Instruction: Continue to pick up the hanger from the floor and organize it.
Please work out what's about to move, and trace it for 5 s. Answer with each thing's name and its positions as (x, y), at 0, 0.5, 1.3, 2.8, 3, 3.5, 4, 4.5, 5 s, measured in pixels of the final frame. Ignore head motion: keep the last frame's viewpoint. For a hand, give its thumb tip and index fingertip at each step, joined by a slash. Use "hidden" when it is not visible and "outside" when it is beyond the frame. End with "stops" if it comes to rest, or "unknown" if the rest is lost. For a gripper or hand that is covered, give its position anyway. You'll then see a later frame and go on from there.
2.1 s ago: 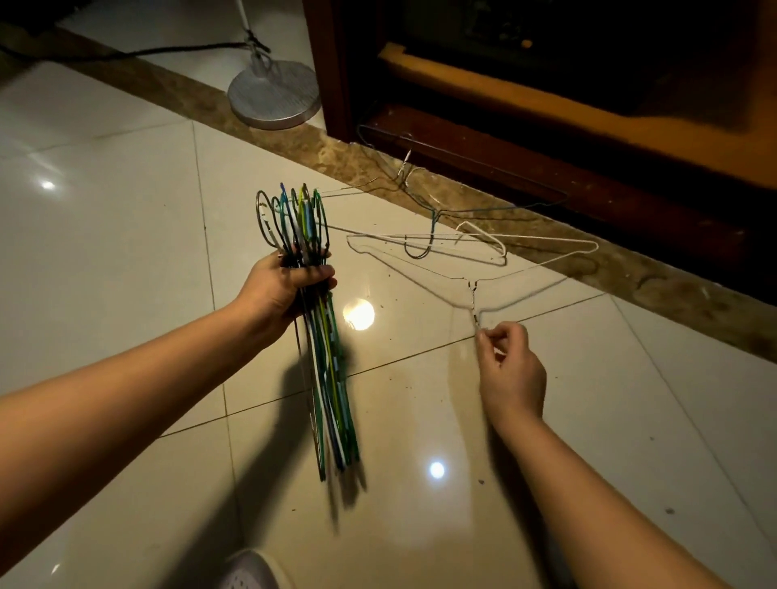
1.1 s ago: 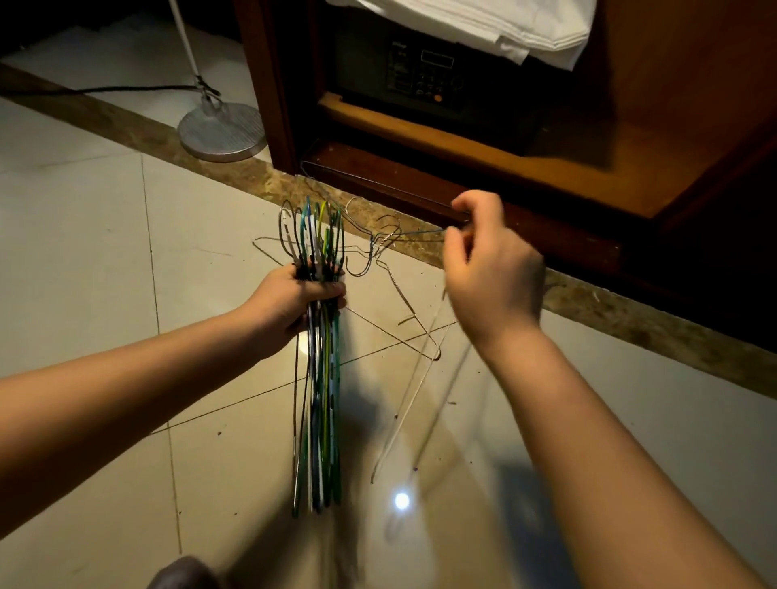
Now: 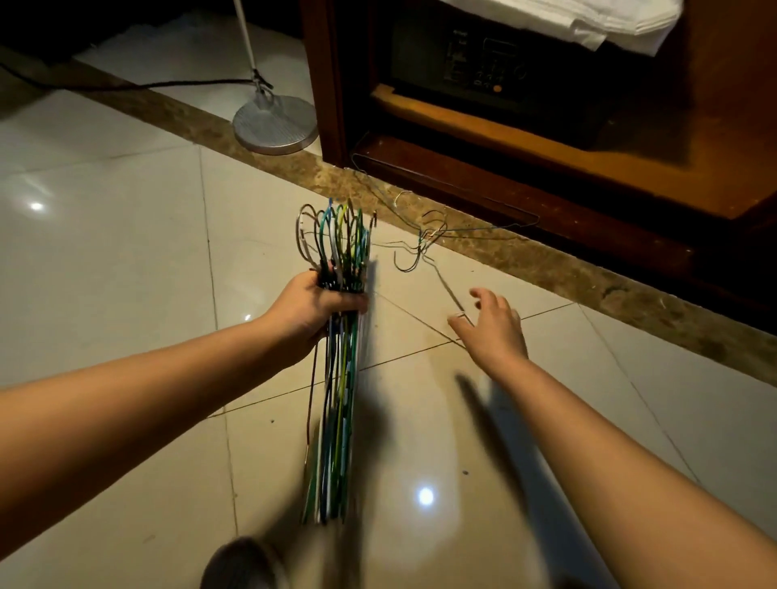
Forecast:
bundle of colored wire hangers: (336, 358) (299, 349) (300, 297) (274, 312) (272, 315) (304, 322) (404, 359) (488, 363) (661, 370)
white wire hanger: (401, 282) (380, 261) (153, 176) hidden hidden hidden hidden hidden hidden
dark green wire hanger: (437, 210) (437, 210) (437, 210) (431, 208) (426, 221) (395, 219) (425, 289) (528, 295) (699, 371)
left hand: (367, 302)/(368, 281) (319, 297)/(321, 276) (295, 230)/(286, 211) (283, 258)/(283, 247) (279, 260)/(277, 250) (307, 258)/(305, 246) (425, 289)/(425, 272) (530, 287)/(525, 259) (726, 191)/(717, 156)
right hand: (452, 311)/(471, 287) (450, 346)/(474, 329) (374, 300)/(367, 305) (415, 269)/(406, 250) (419, 282)/(414, 274) (402, 212)/(393, 220) (461, 202)/(445, 213) (636, 166)/(602, 187) (718, 267)/(682, 210)

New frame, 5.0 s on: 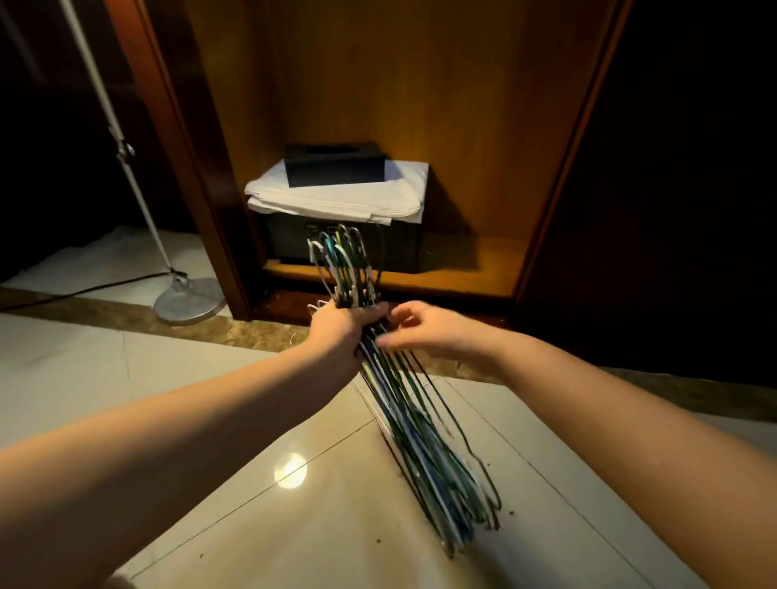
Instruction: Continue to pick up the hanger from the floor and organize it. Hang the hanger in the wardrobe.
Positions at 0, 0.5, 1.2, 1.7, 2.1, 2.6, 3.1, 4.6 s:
bundle of colored wire hangers: (391, 395) (370, 312) outside hidden hidden outside outside outside
left hand: (388, 309)/(381, 295) (363, 253)/(358, 251) outside unknown
right hand: (371, 343)/(381, 318) (358, 301)/(371, 256) outside unknown

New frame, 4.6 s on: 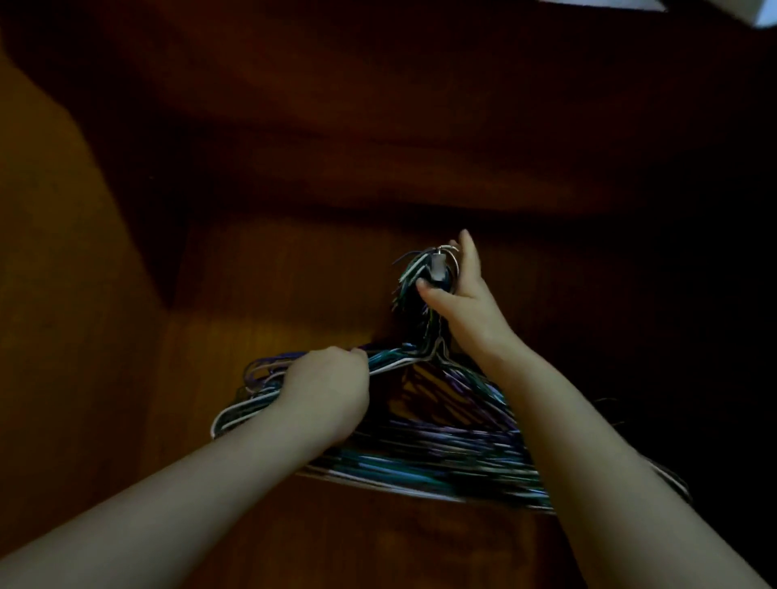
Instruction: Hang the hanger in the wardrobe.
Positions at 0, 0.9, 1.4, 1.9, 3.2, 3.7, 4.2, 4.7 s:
bundle of colored wire hangers: (425, 413) (417, 427) (426, 433) (405, 424) (414, 436) (422, 437) (430, 436) (432, 441)
left hand: (347, 366)/(352, 352) (411, 381)/(401, 327) (397, 382)/(391, 328) (336, 368)/(367, 326) (297, 417)/(318, 397) (320, 423)/(328, 420) (326, 405)/(328, 421) (369, 406)/(361, 388)
right hand: (411, 283)/(461, 227) (399, 299)/(423, 242) (422, 397)/(438, 343) (457, 408)/(469, 329) (481, 408)/(470, 371) (506, 425)/(502, 389) (521, 420)/(511, 404) (503, 403)/(518, 394)

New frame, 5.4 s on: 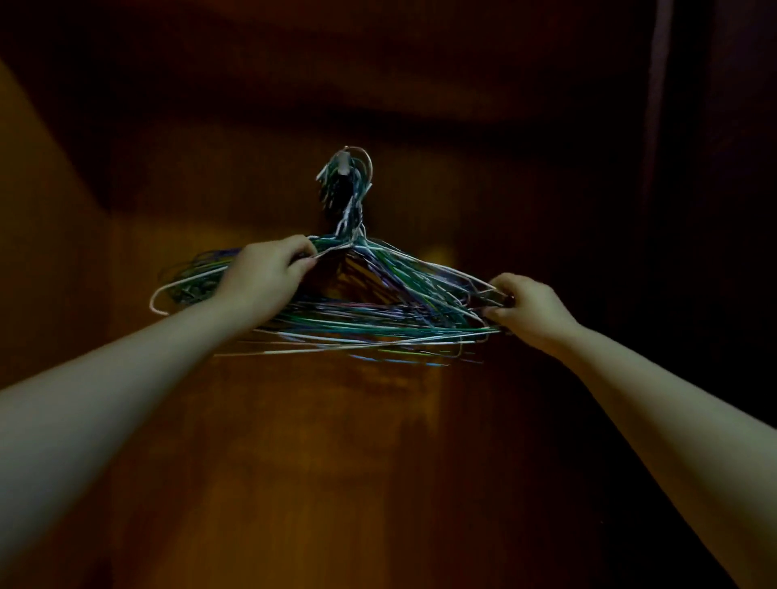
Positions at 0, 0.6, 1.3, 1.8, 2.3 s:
left hand: (313, 253)/(314, 253) (233, 283)/(269, 227) (298, 244)/(313, 250) (278, 257)/(284, 226) (290, 281)/(270, 230)
right hand: (486, 307)/(482, 296) (424, 324)/(442, 271) (438, 290)/(427, 299) (429, 287)/(432, 312) (409, 277)/(418, 248)

